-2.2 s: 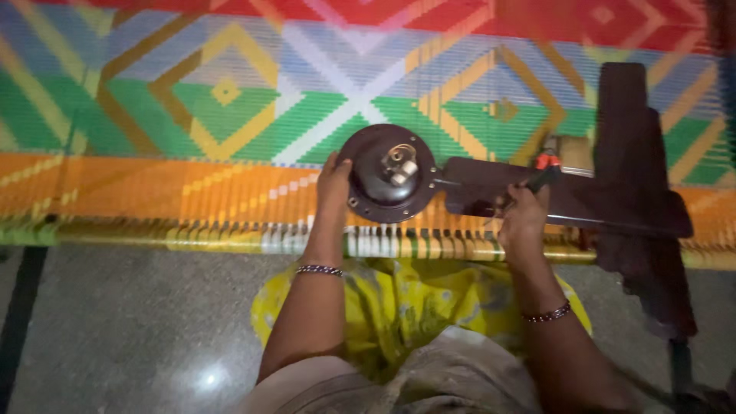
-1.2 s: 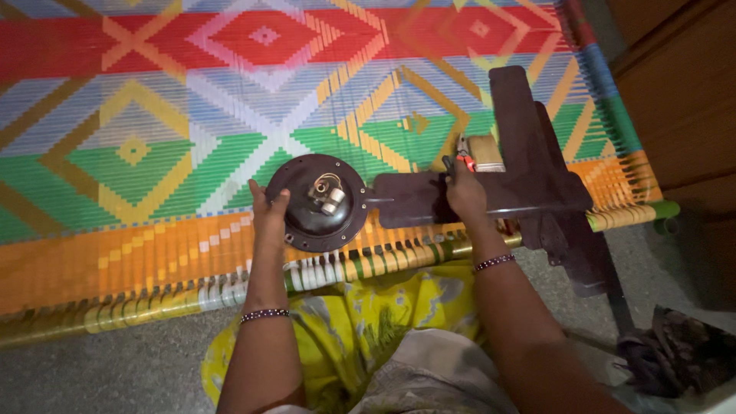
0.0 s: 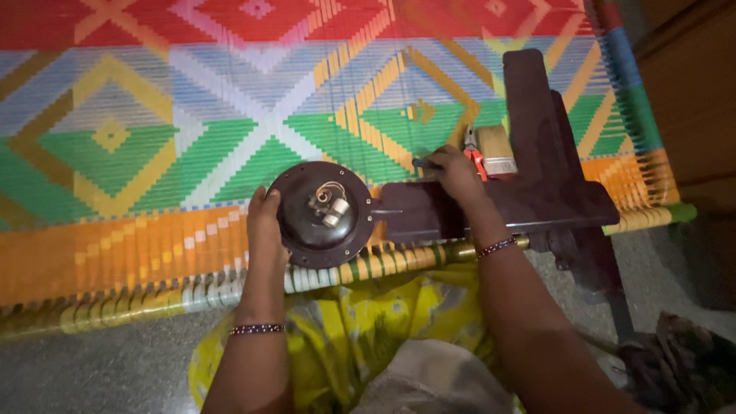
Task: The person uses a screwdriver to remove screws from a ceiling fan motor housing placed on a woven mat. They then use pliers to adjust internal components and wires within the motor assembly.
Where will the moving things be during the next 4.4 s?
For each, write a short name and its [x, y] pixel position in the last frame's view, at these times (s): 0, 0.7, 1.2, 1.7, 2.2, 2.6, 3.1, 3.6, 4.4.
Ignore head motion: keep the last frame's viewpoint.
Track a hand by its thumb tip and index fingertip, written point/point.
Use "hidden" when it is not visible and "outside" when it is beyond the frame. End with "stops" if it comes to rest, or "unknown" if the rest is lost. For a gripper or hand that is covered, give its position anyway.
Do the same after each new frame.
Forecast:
black-handled screwdriver: [430, 166] [431, 160] [430, 163] [434, 152] [431, 166] [429, 167] [452, 148] [439, 147] [477, 135]
right hand: [432, 173]/[429, 158] [433, 170]/[433, 155] [431, 169]/[430, 159] [437, 160]/[435, 149] [432, 172]/[432, 162] [430, 175]/[430, 158] [451, 153]/[454, 143] [441, 156]/[442, 141] [458, 147]/[471, 122]

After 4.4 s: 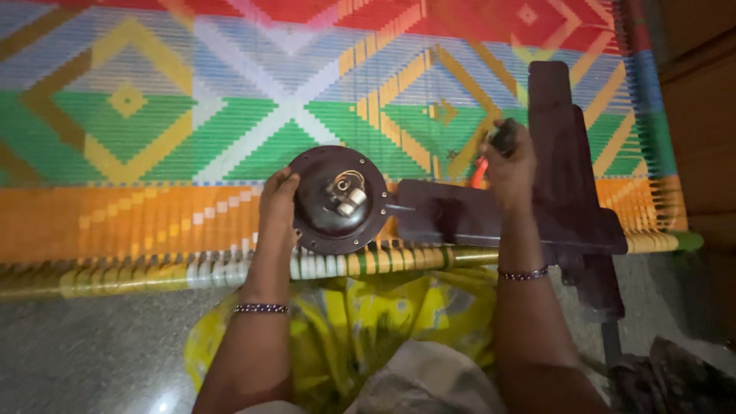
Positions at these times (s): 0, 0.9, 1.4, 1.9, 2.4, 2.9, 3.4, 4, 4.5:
black-handled screwdriver: [503, 138] [419, 168] [406, 172] [391, 186] [405, 173] stops
left hand: [294, 181]/[288, 171] [303, 180]/[286, 170] [301, 180]/[273, 170] [302, 180]/[275, 169] [279, 176]/[271, 171] [270, 172]/[275, 169] [279, 173]/[285, 168] [278, 191]/[269, 181] [300, 236]/[285, 189]
right hand: [482, 148]/[498, 124] [409, 175]/[425, 141] [403, 165]/[410, 148] [391, 180]/[385, 175] [410, 162]/[411, 144] [422, 163]/[419, 148] [411, 163]/[413, 156] [416, 166]/[428, 157] [418, 162]/[423, 148]

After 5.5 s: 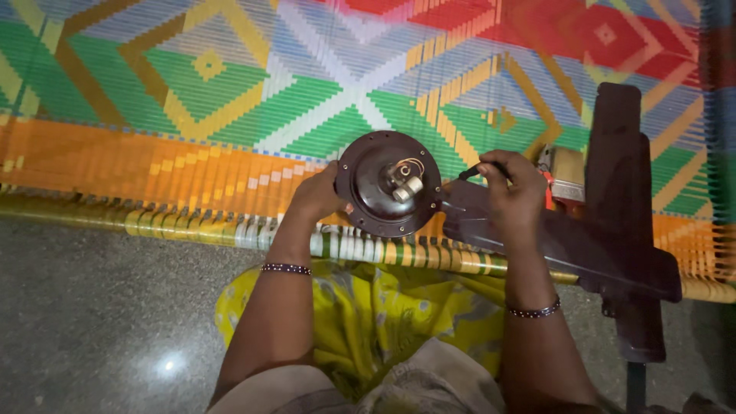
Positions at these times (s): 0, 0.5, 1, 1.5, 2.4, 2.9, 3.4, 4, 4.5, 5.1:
black-handled screwdriver: [471, 173] [466, 174] [457, 180] [462, 177] [466, 176] [463, 178] [466, 172] [458, 176] [460, 176] [453, 181]
left hand: [347, 211]/[339, 172] [348, 204]/[339, 168] [343, 177]/[339, 181] [340, 179]/[335, 192] [340, 173]/[333, 170] [343, 170]/[340, 167] [344, 167]/[334, 149] [357, 171]/[362, 140] [367, 183]/[371, 148] [369, 183]/[373, 146]
right hand: [483, 166]/[487, 157] [479, 173]/[480, 165] [466, 176]/[461, 164] [479, 175]/[470, 167] [469, 165]/[479, 156] [469, 174]/[468, 159] [471, 176]/[474, 161] [461, 172]/[462, 156] [480, 175]/[459, 160] [454, 171]/[446, 160]

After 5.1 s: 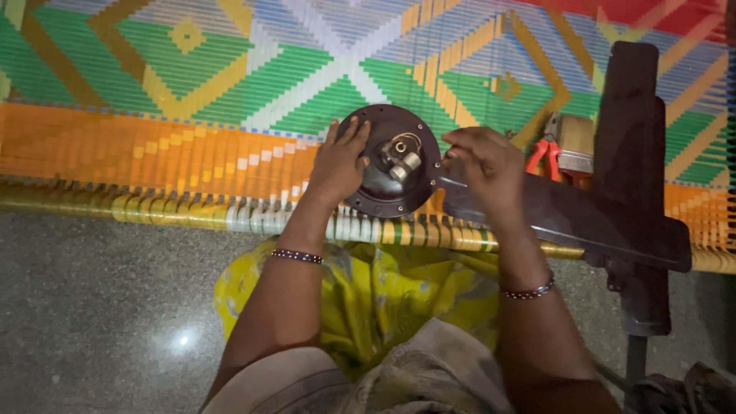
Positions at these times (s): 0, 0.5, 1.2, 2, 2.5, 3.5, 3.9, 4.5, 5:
black-handled screwdriver: [453, 155] [469, 144] [468, 143] [465, 141] [464, 141] [456, 145] [465, 139] stops
left hand: [366, 161]/[368, 122] [371, 165]/[376, 124] [376, 185]/[376, 128] stops
right hand: [453, 145]/[445, 133] [483, 135]/[492, 118] [478, 142]/[473, 126] [474, 142]/[471, 124] [469, 136]/[475, 121] [464, 141]/[462, 125] [474, 136]/[469, 118] [476, 125]/[475, 108] [462, 132]/[464, 109]

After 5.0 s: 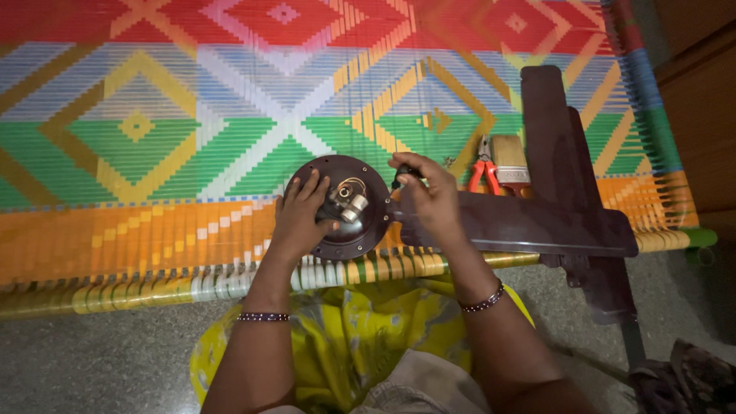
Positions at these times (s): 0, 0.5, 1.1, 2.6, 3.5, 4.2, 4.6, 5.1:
black-handled screwdriver: [400, 179] [402, 182] [403, 182] [398, 181] [402, 184] [402, 185] [406, 176] [399, 199]
right hand: [400, 175]/[397, 155] [403, 174]/[403, 162] [402, 175]/[408, 163] [404, 174]/[390, 158] [394, 180]/[397, 168] [395, 180]/[395, 171] [415, 176]/[407, 161] [390, 198]/[396, 190]

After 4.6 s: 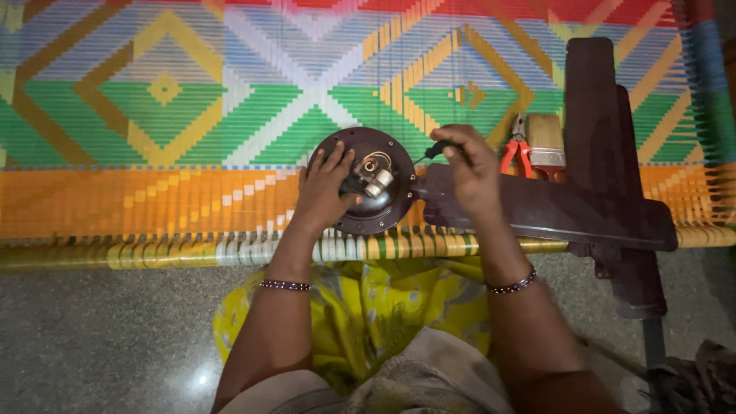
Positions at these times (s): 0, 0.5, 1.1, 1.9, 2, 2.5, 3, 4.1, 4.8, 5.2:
black-handled screwdriver: [436, 149] [425, 175] [465, 231] [465, 219] [468, 220] [481, 225] [472, 221] [514, 139] hidden hidden
right hand: [445, 150]/[438, 133] [415, 172]/[422, 165] [411, 178]/[415, 173] [416, 181]/[409, 174] [421, 181]/[412, 171] [408, 174]/[417, 168] [420, 184]/[418, 176] [505, 138]/[509, 131] [496, 146]/[495, 140] [503, 142]/[501, 132]

